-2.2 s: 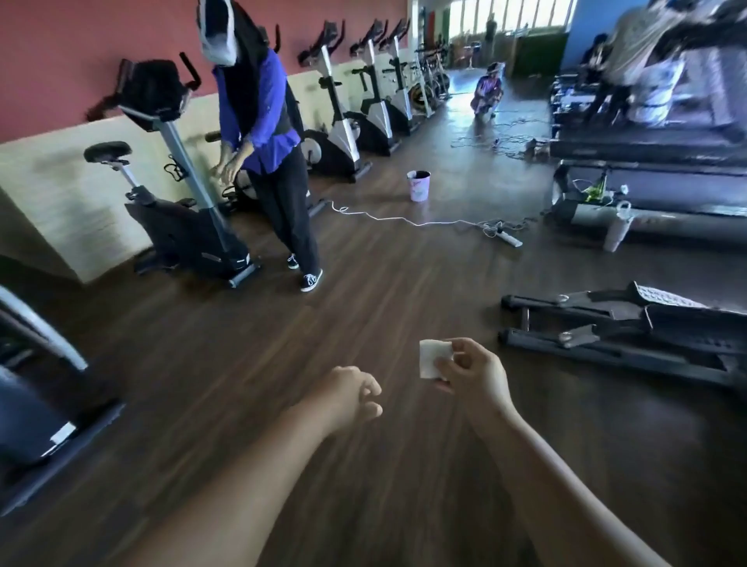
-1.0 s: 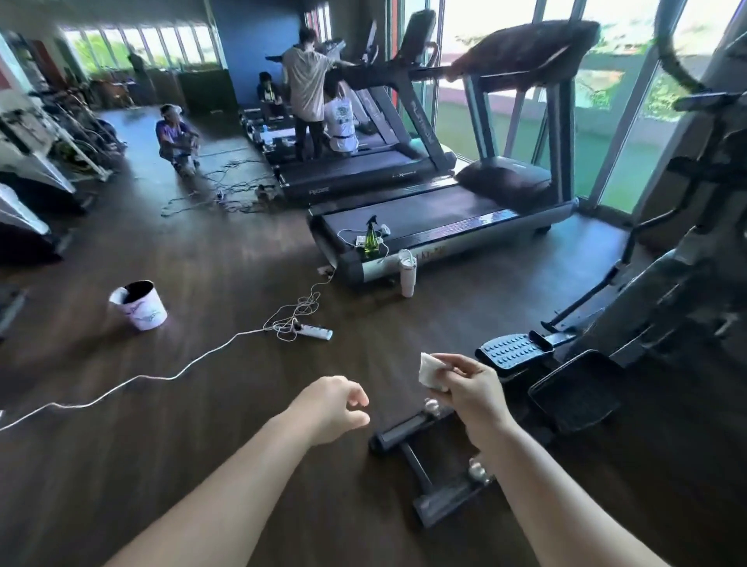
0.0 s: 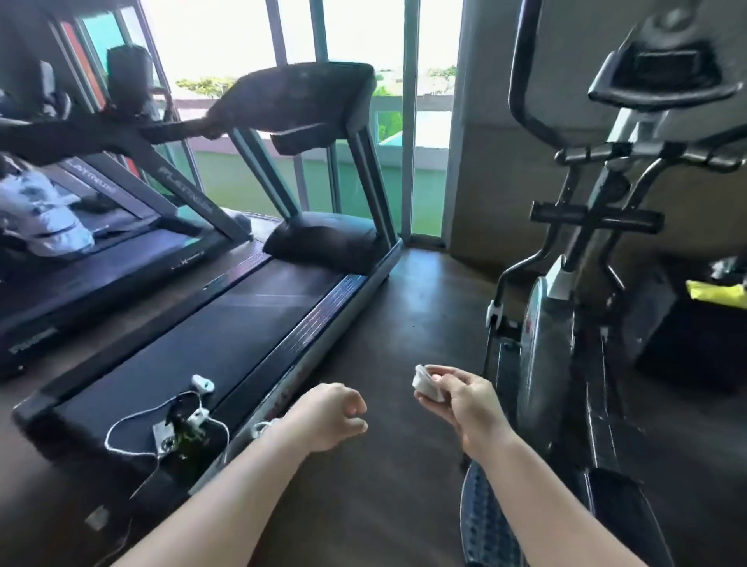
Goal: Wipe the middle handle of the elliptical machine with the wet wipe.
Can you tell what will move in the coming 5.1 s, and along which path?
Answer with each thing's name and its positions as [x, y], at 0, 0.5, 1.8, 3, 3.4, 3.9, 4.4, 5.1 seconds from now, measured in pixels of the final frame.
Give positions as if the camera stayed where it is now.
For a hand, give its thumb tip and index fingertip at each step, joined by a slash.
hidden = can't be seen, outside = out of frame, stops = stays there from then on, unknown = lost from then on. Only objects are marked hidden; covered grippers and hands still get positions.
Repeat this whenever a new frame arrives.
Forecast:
white wet wipe: [427, 382] [455, 199] [515, 45] [523, 23] [513, 17] [515, 29] [519, 23] [524, 11]
left hand: [365, 425]/[363, 414] [408, 224]/[412, 223] [511, 65]/[519, 64] [506, 55]/[521, 54] [502, 41]/[511, 19] [513, 31]/[517, 27] [518, 29]/[517, 31] [523, 14]/[524, 19]
right hand: [435, 380]/[424, 377] [460, 203]/[458, 192] [509, 72]/[514, 40] [503, 55]/[529, 25] [507, 52]/[514, 19] [516, 29]/[528, 0] [524, 35]/[527, 7] [511, 58]/[519, 36]

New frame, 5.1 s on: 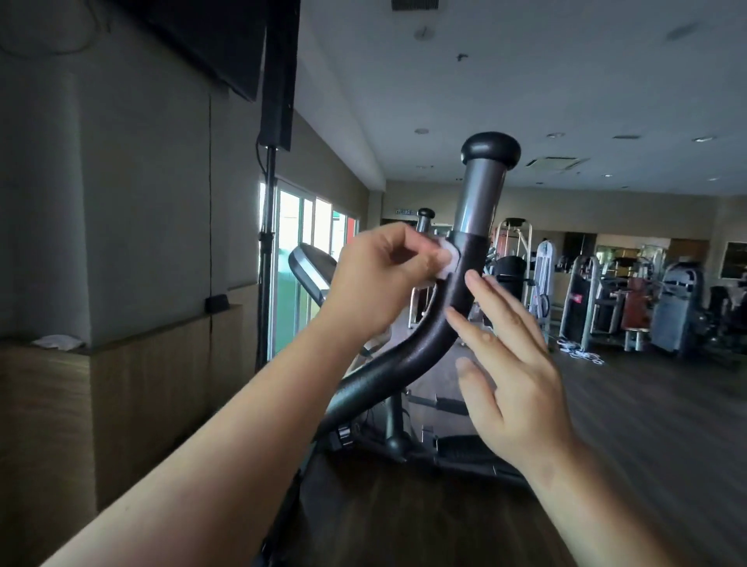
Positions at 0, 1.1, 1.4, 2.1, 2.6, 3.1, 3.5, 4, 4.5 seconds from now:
white wet wipe: [447, 258] [356, 375] [339, 390] [378, 381] [323, 411] [314, 434] [328, 422] [366, 400] [433, 360]
left hand: [438, 262]/[431, 270] [347, 383]/[349, 379] [329, 408]/[328, 400] [376, 398]/[374, 391] [296, 402]/[323, 391] [311, 401]/[326, 391] [304, 399]/[325, 388] [352, 378]/[375, 368] [400, 352]/[417, 339]
right hand: [467, 348]/[451, 305] [420, 372]/[408, 331] [425, 375]/[413, 334] [441, 403]/[421, 373] [348, 415]/[347, 388] [332, 438]/[327, 441] [324, 429]/[331, 435] [375, 399]/[379, 398] [435, 364]/[449, 352]

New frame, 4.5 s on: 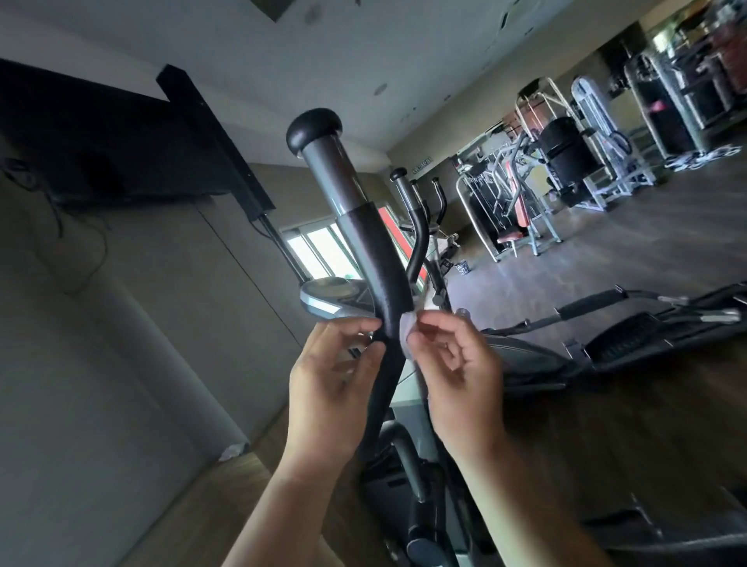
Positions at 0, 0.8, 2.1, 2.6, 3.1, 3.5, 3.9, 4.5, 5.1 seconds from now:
white wet wipe: [409, 333] [378, 231] [509, 379] [476, 339] [466, 351] [473, 360] [479, 369] [477, 353] [464, 311]
left hand: [373, 346]/[376, 328] [376, 309]/[373, 290] [476, 412]/[462, 392] [465, 374]/[463, 358] [460, 387]/[459, 370] [459, 389]/[465, 369] [461, 385]/[459, 371] [463, 362]/[465, 346] [463, 318]/[454, 317]
right hand: [413, 334]/[417, 317] [391, 232]/[386, 209] [509, 371]/[503, 369] [484, 338]/[474, 331] [480, 360]/[461, 351] [487, 385]/[463, 374] [486, 371]/[477, 360] [483, 351]/[476, 348] [474, 307]/[465, 306]

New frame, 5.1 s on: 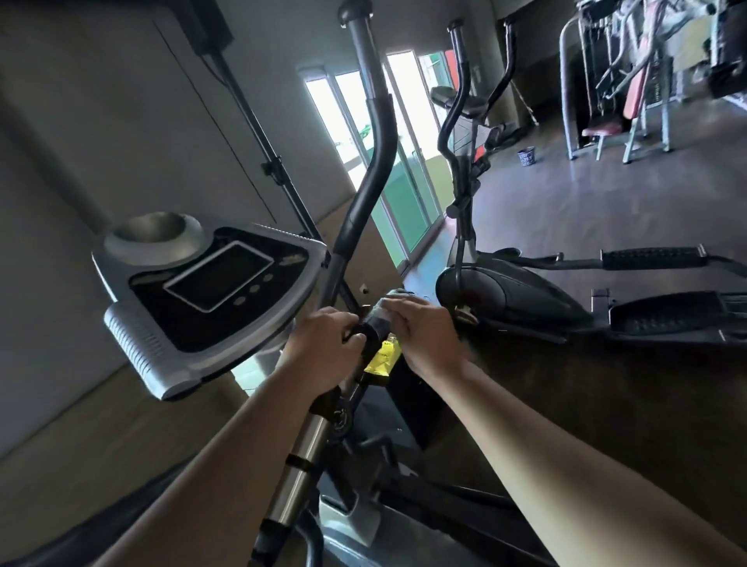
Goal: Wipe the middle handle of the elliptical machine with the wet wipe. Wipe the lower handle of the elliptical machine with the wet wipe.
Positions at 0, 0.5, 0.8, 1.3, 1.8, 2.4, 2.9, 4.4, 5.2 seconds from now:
white wet wipe: [381, 313] [368, 316] [378, 314] [394, 312] [392, 331] outside hidden hidden outside
left hand: [363, 334]/[361, 319] [363, 332]/[360, 315] [361, 332]/[361, 317] [362, 331]/[357, 313] [363, 334]/[358, 315] [669, 504]/[657, 443] unknown
right hand: [398, 311]/[386, 304] [388, 328]/[364, 318] [382, 331]/[360, 329] [396, 314]/[392, 307] [390, 327]/[387, 332] outside unknown

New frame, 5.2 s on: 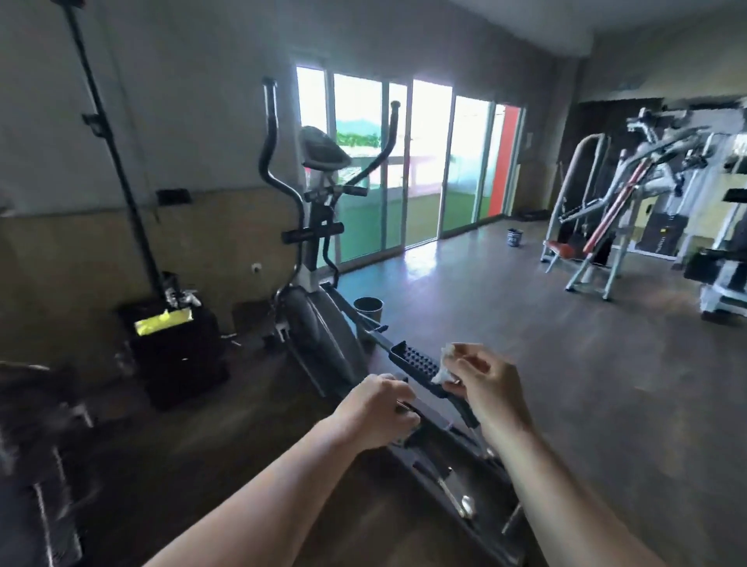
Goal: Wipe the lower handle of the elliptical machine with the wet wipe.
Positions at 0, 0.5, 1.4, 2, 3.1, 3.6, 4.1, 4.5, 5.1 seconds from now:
white wet wipe: [445, 366] [308, 276] [301, 203] [317, 188] [311, 201] [323, 190] [358, 186] stops
left hand: [416, 417]/[417, 399] [301, 314]/[296, 308] [294, 217]/[293, 215] [308, 200]/[313, 188] [308, 198]/[312, 188] [308, 188]/[316, 185] [345, 187]/[349, 181] stops
right hand: [446, 355]/[446, 352] [310, 272]/[308, 268] [302, 200]/[302, 198] [320, 189]/[321, 186] [314, 201]/[313, 199] [324, 187]/[325, 189] [358, 182]/[359, 186] [355, 183]/[356, 185] [354, 188]/[354, 188]

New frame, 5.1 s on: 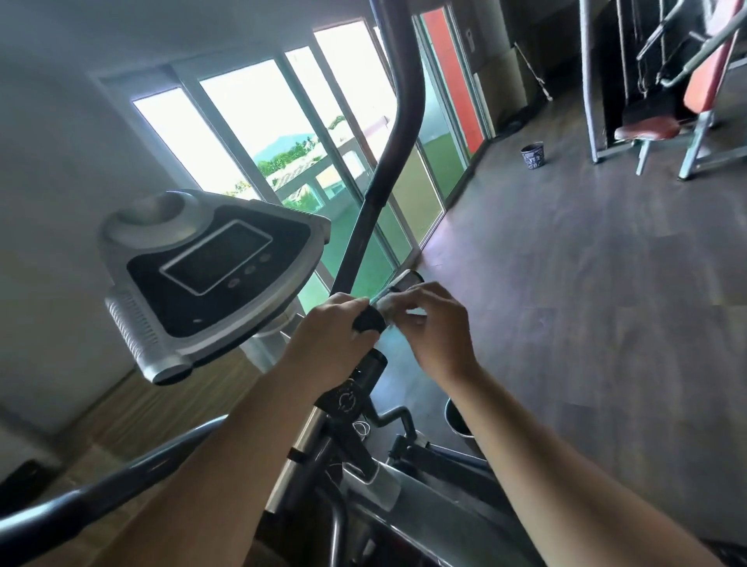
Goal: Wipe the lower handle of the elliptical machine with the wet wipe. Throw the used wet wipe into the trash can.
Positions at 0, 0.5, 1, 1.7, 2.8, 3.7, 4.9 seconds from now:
white wet wipe: [386, 309] [415, 282] [390, 300] outside hidden hidden [623, 177]
left hand: [373, 325]/[370, 303] [375, 330]/[371, 298] [376, 334]/[370, 311] outside unknown
right hand: [387, 309]/[386, 308] [421, 278]/[415, 282] [384, 290]/[388, 288] outside unknown

